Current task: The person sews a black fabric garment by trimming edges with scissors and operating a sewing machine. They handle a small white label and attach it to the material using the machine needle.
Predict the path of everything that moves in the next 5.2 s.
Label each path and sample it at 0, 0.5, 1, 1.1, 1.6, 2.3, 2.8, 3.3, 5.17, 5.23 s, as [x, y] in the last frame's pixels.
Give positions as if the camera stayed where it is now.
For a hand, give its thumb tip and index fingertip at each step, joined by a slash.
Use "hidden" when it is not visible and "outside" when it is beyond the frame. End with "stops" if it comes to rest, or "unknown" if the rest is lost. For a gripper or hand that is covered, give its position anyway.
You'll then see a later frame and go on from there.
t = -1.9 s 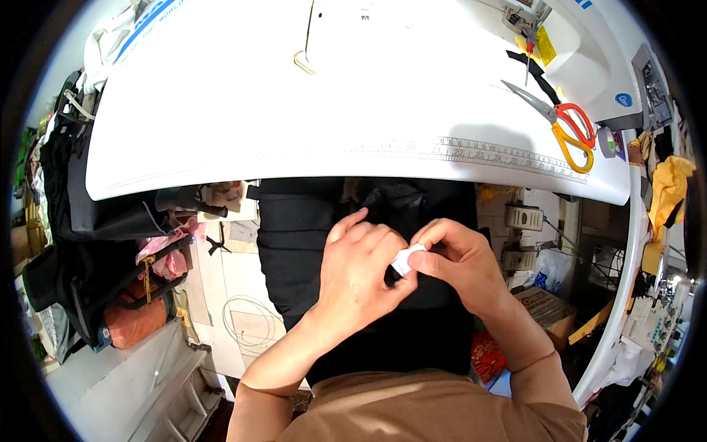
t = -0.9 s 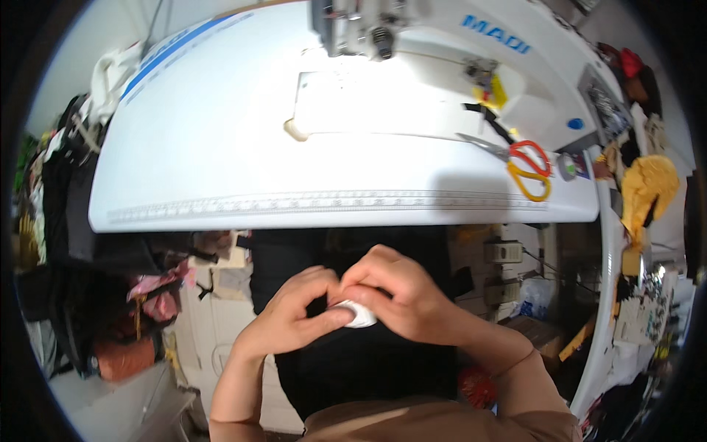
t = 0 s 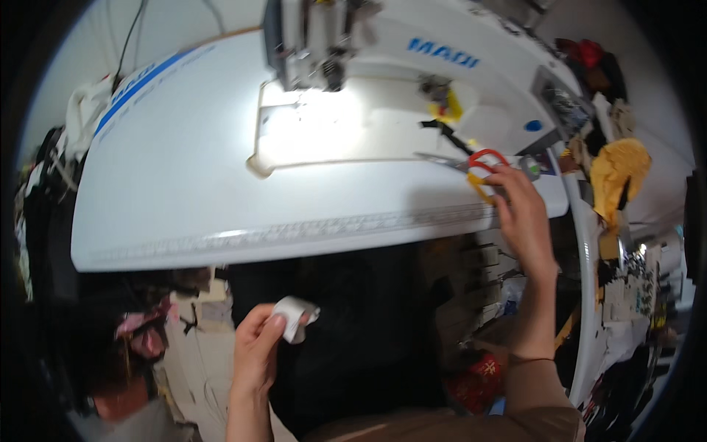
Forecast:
scissors with red and yellow handles: [473, 169] [488, 165] [391, 342] [382, 338] [371, 330] [379, 322] [398, 332] [387, 334] [370, 336] [373, 334]
white elastic strip: [295, 316] [313, 308] [310, 305] [311, 306] [323, 313] [331, 311] [323, 294] [337, 295] [337, 313] [339, 312]
left hand: [281, 316]/[289, 311] [309, 310]/[316, 295] [310, 317]/[307, 291] [313, 320]/[310, 290] [326, 323]/[310, 279] [330, 316]/[330, 305] [316, 306]/[312, 291] [324, 306]/[307, 284] [326, 314]/[322, 312] [327, 313]/[322, 312]
right hand: [499, 197]/[496, 180] [509, 192]/[512, 177] [398, 368]/[398, 356] [389, 361]/[389, 357] [380, 349]/[374, 353] [381, 344]/[387, 348] [400, 362]/[401, 343] [385, 365]/[392, 330] [367, 367]/[383, 341] [369, 366]/[387, 341]

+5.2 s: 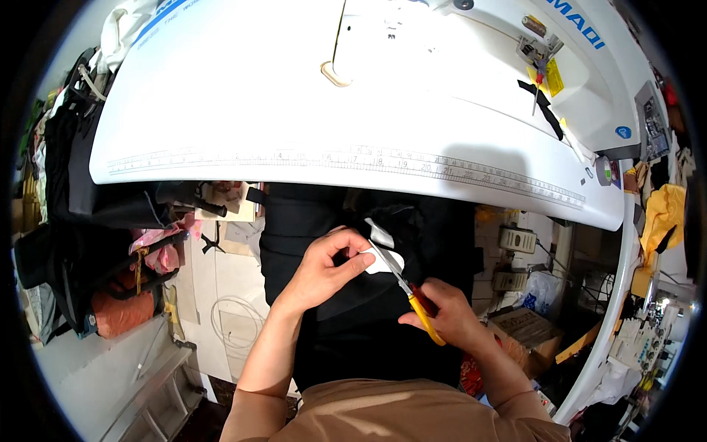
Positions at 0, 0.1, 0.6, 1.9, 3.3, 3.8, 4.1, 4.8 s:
scissors with red and yellow handles: [411, 294] [414, 293] [575, 165] [568, 156] stops
black garment: [381, 282] [381, 282] [381, 282] [320, 326] [349, 326] [417, 302] [401, 181] [392, 167]
white elastic strip: [383, 261] [385, 260] [331, 259] [326, 263] [342, 290] [412, 203] [401, 81] [387, 89]
left hand: [371, 260]/[367, 257] [372, 259]/[367, 256] [287, 259]/[293, 252] [319, 265]/[317, 247] [340, 286]/[331, 279] [400, 200]/[405, 172] [388, 72]/[380, 69] [371, 73]/[359, 74]
right hand: [397, 326]/[421, 302] [399, 326]/[425, 304] [579, 196]/[590, 174] [332, 236]/[325, 227] [344, 279]/[351, 271] [435, 179]/[448, 172] [410, 73]/[421, 79] [400, 107]/[410, 90]

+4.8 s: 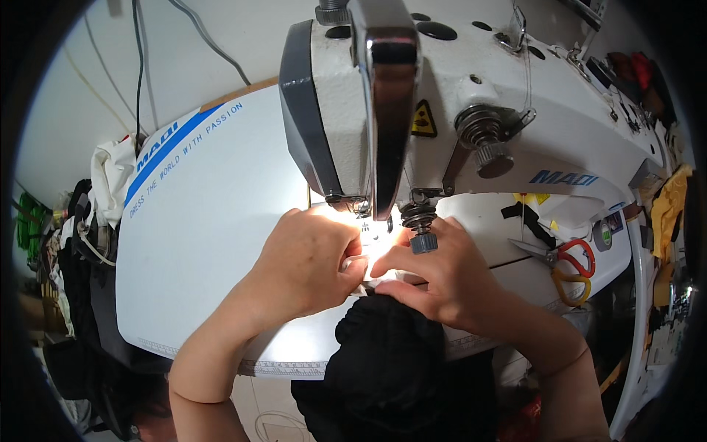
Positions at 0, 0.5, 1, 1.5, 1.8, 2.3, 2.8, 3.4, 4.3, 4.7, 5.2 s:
black garment: [387, 356] [386, 350] [385, 348] [374, 341] [375, 356] [374, 356] [382, 357] [394, 387] [378, 359] [380, 361] [385, 381]
white elastic strip: [369, 278] [367, 274] [373, 272] [371, 262] [376, 268] [379, 268] [373, 278] [408, 316] [363, 270] [372, 275] [388, 311]
left hand: [350, 264]/[339, 269] [357, 259]/[341, 258] [361, 279]/[352, 266] [348, 262]/[351, 252] [353, 276]/[353, 267] [351, 275]/[354, 267] [324, 261]/[341, 254] [394, 349]/[407, 348] [343, 251]/[341, 248] [352, 262]/[345, 256] [375, 317]/[378, 309]
right hand: [384, 293]/[390, 271] [389, 273]/[383, 267] [396, 272]/[386, 263] [389, 263]/[398, 256] [384, 292]/[413, 262] [393, 284]/[411, 273] [414, 264]/[414, 254] [410, 256]/[409, 259] [387, 273]/[388, 259] [390, 274]/[394, 259] [400, 269]/[419, 271]

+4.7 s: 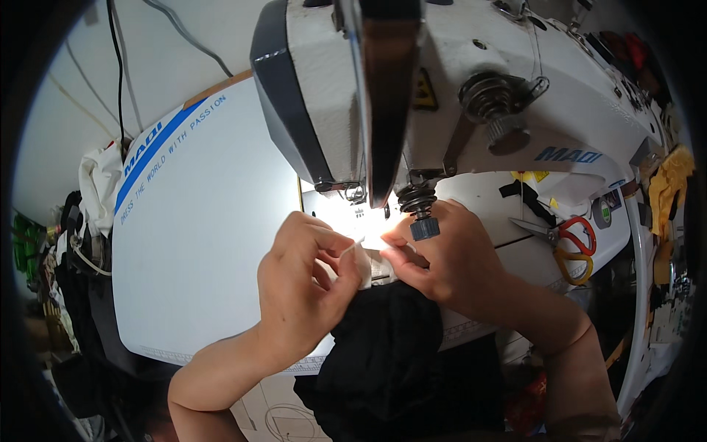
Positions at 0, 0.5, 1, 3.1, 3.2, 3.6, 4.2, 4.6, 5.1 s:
black garment: [384, 351] [391, 372] [392, 361] [365, 346] [366, 345] [365, 345] stops
white elastic strip: [370, 263] [390, 300] [386, 285] [360, 251] [363, 252] [369, 258] [365, 254] [368, 248] [368, 244]
left hand: [349, 251]/[341, 246] [377, 306]/[379, 298] [389, 297]/[372, 273] [330, 244]/[324, 245] [333, 248]/[330, 249] [341, 259]/[347, 251] [341, 259]/[349, 244] [342, 267]/[344, 258] [347, 258]/[337, 271]
right hand: [389, 260]/[392, 245] [399, 255]/[419, 255] [389, 277]/[387, 261] [395, 257]/[402, 254] [392, 256]/[390, 249] [387, 248]/[395, 245] [381, 256]/[395, 256] [402, 280]/[381, 266] [390, 260]/[396, 245]

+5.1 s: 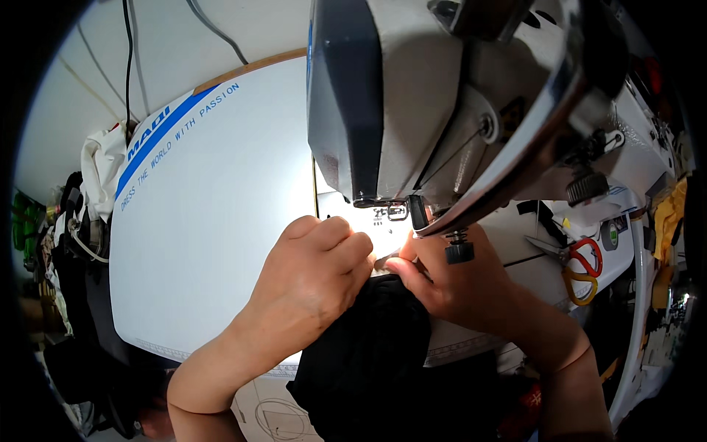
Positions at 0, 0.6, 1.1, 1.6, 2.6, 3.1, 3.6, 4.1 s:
black garment: [369, 351] [369, 351] [371, 348] [372, 346] [369, 346] [368, 341] stops
left hand: [361, 265]/[350, 278] [364, 268]/[362, 263] [364, 271]/[366, 261] [359, 265]/[364, 252] [354, 268]/[365, 253] [352, 252]/[356, 250] [360, 254]/[353, 258] [361, 252]/[355, 254]
right hand: [404, 269]/[411, 254] [407, 274]/[403, 259] [402, 272]/[416, 265] [399, 271]/[411, 267] [399, 263]/[412, 251] [401, 263]/[399, 246] [412, 251]/[402, 234] [405, 250]/[408, 240]

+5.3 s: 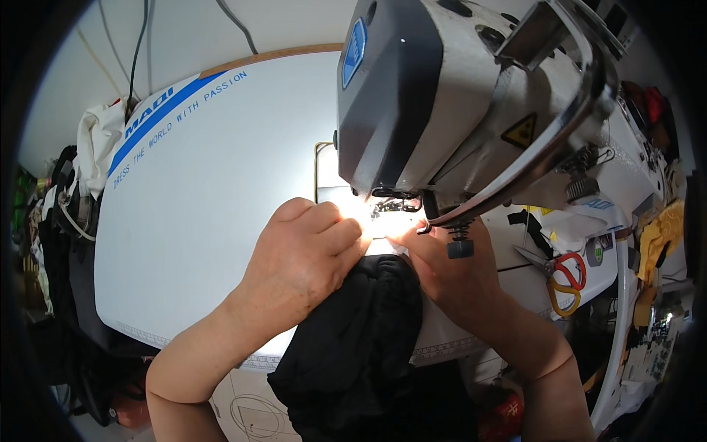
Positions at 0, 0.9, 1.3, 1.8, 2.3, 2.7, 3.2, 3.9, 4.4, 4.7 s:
black garment: [356, 334] [356, 331] [355, 329] [352, 324] [353, 321] [351, 319] [353, 319] [359, 328] [371, 326] [372, 327]
white elastic strip: [381, 243] [379, 238] [376, 235] [373, 229] [374, 226] [373, 225] [374, 225] [360, 241] [376, 240] [374, 236]
left hand: [354, 248]/[346, 254] [345, 245]/[348, 242] [342, 241]/[346, 237] [341, 225]/[350, 219] [345, 226]/[352, 217] [341, 224]/[348, 219] [341, 224]/[351, 216] [332, 237]/[346, 230] [346, 254]/[353, 246] [344, 259]/[356, 246]
right hand: [403, 255]/[403, 242] [399, 244]/[419, 229] [408, 250]/[420, 254] [410, 248]/[403, 232] [419, 251]/[425, 247] [414, 249]/[408, 232] [419, 246]/[422, 242] [419, 256]/[411, 252] [432, 252]/[439, 249] [436, 250]/[433, 244]

